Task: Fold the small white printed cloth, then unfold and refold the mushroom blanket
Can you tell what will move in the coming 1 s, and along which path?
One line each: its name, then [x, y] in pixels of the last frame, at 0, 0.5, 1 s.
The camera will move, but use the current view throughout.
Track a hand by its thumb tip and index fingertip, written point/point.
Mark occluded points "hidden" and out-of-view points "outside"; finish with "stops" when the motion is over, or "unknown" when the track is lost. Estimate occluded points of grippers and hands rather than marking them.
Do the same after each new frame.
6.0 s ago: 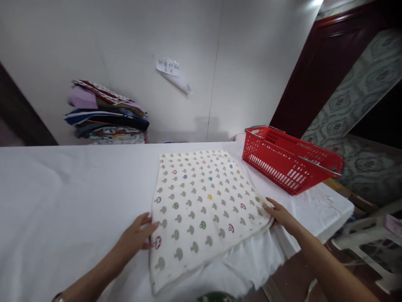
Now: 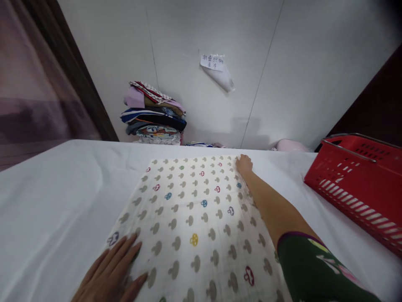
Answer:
left hand: [134, 284]/[140, 247] [141, 280]/[142, 245] [142, 276]/[142, 243]
right hand: [237, 159]/[238, 157] [224, 172]/[228, 167] [256, 244]/[251, 223]

